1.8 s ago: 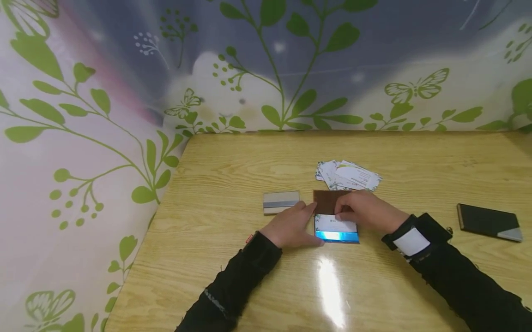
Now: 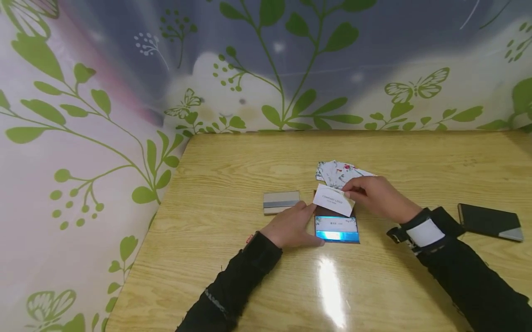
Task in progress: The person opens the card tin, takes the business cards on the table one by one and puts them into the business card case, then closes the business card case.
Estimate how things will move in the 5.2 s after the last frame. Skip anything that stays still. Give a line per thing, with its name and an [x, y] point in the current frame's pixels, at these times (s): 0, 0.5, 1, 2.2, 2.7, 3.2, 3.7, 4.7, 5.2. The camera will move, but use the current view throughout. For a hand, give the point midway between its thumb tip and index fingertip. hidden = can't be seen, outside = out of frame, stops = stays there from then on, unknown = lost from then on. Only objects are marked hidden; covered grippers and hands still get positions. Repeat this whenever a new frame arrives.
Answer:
white business card with yellow stripe: [334, 200] [336, 204] [336, 219] [336, 225] [336, 225] hidden hidden hidden hidden
white business card with green leaves: hidden hidden [358, 178] [357, 182] [356, 180] [339, 216] [336, 221] stops
right hand: [342, 192] [344, 196] [340, 208] [354, 187] [360, 182] [338, 205] [333, 213] [357, 191] [361, 191]

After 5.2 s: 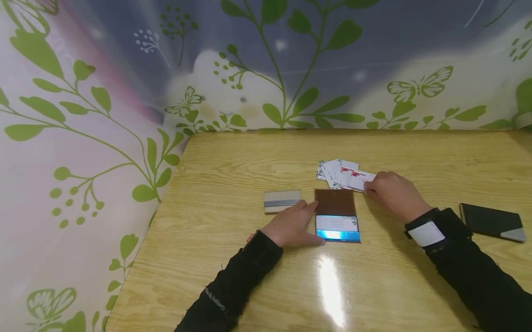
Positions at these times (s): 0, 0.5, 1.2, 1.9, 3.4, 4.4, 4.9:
white business card with red flowers: [358, 180] [356, 180] [337, 219] [334, 224] [333, 223] [333, 223] hidden
white business card with leafy border: hidden hidden [359, 181] [359, 181] [362, 181] [342, 213] [338, 218]
right hand: [363, 191] [359, 179] [335, 211] [331, 217] [372, 184] [343, 205] [336, 209]

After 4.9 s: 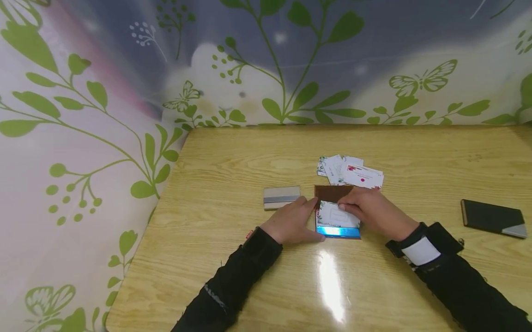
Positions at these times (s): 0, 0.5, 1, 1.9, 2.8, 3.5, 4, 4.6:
white business card with red flowers: [363, 177] [363, 177] [362, 177] [344, 187] hidden [337, 218] stops
white business card with yellow stripe: hidden hidden hidden hidden [364, 174] [364, 176] [368, 178] [353, 192]
right hand: [336, 206] [334, 211] [363, 178] [351, 180] unknown

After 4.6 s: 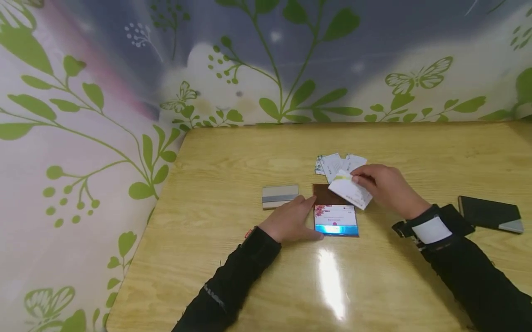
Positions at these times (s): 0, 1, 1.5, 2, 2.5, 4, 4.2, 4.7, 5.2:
white business card with yellow stripe: [350, 190] [333, 217] [335, 218] [335, 218] [335, 218] [335, 218] hidden hidden hidden
white business card with yellow stripe: hidden [368, 179] [363, 179] [359, 180] [362, 185] [337, 202] [335, 211] [333, 218] [333, 217]
right hand: [350, 177] [328, 213] [344, 191] [363, 190] [357, 193] [335, 192] [332, 200] [330, 213] [329, 215]

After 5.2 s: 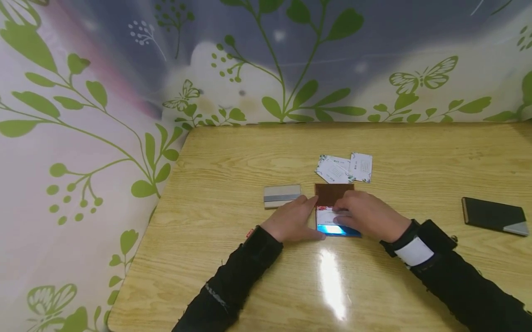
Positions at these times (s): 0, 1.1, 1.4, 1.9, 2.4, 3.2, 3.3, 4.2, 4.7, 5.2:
orange business card case: [337, 210] [338, 210] [337, 211] [337, 210] [337, 210] [336, 210] [336, 210] [338, 221] [337, 221] [327, 226]
white business card with leafy corners: [361, 167] [370, 170] [374, 174] [377, 176] [382, 180] stops
left hand: [319, 213] [318, 213] [318, 213] [319, 213] [323, 218] [323, 221] [323, 221] [321, 206] [324, 219] [308, 226]
right hand: [332, 215] [365, 181] [373, 179] [376, 182] [347, 193] [333, 214] [333, 214] [349, 208] [347, 228] [427, 196]

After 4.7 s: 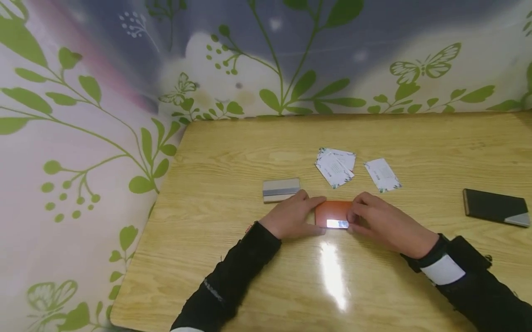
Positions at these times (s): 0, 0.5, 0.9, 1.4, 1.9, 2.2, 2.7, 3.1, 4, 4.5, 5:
orange business card case: [336, 215] [326, 220] [285, 197] stops
black business card case: [495, 207] [493, 205] [491, 203] [419, 204] [347, 213] [351, 212] [351, 212] [351, 213] [352, 216] [356, 203] [356, 204]
left hand: [322, 213] [307, 221] [276, 198] [286, 194] [328, 209] [334, 210] [336, 211] [336, 211] [336, 208] [336, 205] [335, 214]
right hand: [346, 222] [427, 189] [460, 200] [394, 203] [336, 210] [349, 210] [347, 214] [347, 215] [349, 209] [348, 181] [358, 169]

